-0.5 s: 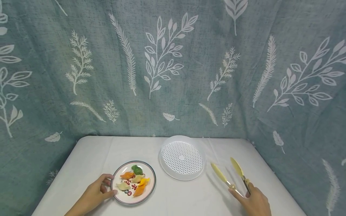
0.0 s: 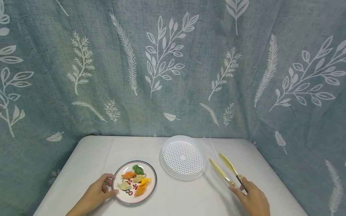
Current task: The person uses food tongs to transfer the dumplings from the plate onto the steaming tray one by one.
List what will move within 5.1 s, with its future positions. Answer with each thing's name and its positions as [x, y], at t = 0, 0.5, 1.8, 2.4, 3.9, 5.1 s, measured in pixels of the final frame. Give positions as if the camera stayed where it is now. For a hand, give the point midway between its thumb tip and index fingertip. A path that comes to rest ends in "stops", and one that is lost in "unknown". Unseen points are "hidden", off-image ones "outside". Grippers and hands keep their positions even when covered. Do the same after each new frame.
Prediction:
yellow-tipped metal food tongs: [233, 178] [222, 179] [192, 183] [179, 186] [170, 182] [187, 172]
yellow dumpling: [146, 181] [146, 181] [146, 181] [146, 181] [142, 180] [160, 161]
right hand: [236, 181] [226, 184] [197, 185] [185, 186] [179, 183] [196, 172]

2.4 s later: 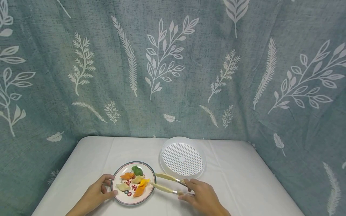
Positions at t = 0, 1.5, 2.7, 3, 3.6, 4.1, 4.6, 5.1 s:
yellow-tipped metal food tongs: [178, 187] [169, 183] [186, 172] [194, 169] [207, 164] [207, 160] [206, 157] [204, 157]
yellow dumpling: [145, 182] [142, 180] [160, 162] [169, 157] [185, 152] [188, 148] stops
right hand: [184, 187] [178, 184] [195, 173] [201, 170] [213, 165] [214, 161] [211, 158] [211, 158]

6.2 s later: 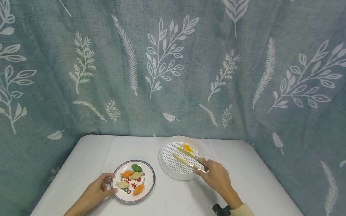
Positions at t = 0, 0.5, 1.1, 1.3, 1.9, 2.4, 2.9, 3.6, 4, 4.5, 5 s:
yellow-tipped metal food tongs: [194, 163] [183, 169] [175, 179] [172, 182] [164, 187] [163, 190] [164, 188] [170, 181] [174, 178] [181, 174] [187, 169]
orange dumpling: [138, 190] [138, 190] [138, 190] [138, 190] [138, 190] [139, 189] [139, 186] [145, 175] [149, 170] [157, 164] [165, 158]
right hand: [200, 164] [190, 170] [181, 180] [179, 184] [172, 188] [173, 191] [172, 187] [178, 182] [181, 177] [188, 173] [194, 169]

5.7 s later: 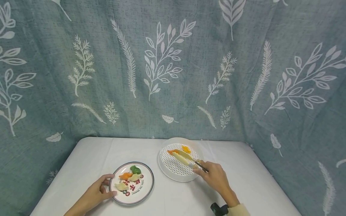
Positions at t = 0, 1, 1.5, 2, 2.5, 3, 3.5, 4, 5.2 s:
yellow-tipped metal food tongs: [192, 163] [193, 155] [192, 155] [194, 154] [189, 157] [178, 163] [170, 170] [165, 177] [158, 182]
orange dumpling: [174, 152] [178, 147] stops
right hand: [199, 164] [199, 156] [199, 155] [199, 156] [195, 160] [185, 164] [178, 168] [172, 176] [169, 185]

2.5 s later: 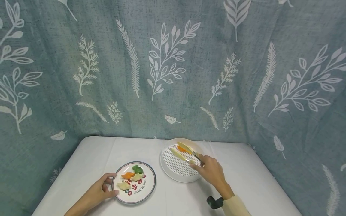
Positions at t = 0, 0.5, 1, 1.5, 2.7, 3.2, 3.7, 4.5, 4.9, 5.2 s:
yellow-tipped metal food tongs: [191, 158] [180, 163] [173, 170] [167, 177] [161, 182] [161, 184] [157, 183] [163, 179] [173, 173] [181, 170]
pale cream dumpling: [137, 177] [137, 177] [137, 177] [137, 177] [137, 177] [137, 177] [135, 178] [141, 173] [152, 163] [159, 159]
right hand: [197, 161] [187, 164] [180, 168] [175, 177] [171, 185] [170, 185] [166, 183] [172, 180] [181, 173] [188, 170]

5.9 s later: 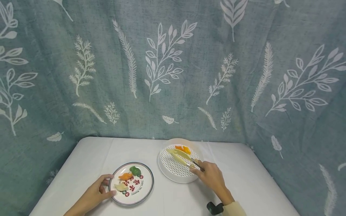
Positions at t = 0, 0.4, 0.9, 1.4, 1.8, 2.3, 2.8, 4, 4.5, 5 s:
yellow-tipped metal food tongs: [190, 163] [189, 160] [187, 158] [187, 159] [187, 159] [188, 158] [183, 159] [167, 173] [160, 176] [156, 178]
right hand: [197, 163] [196, 160] [194, 158] [193, 159] [193, 159] [194, 158] [189, 161] [174, 174] [169, 179] [167, 182]

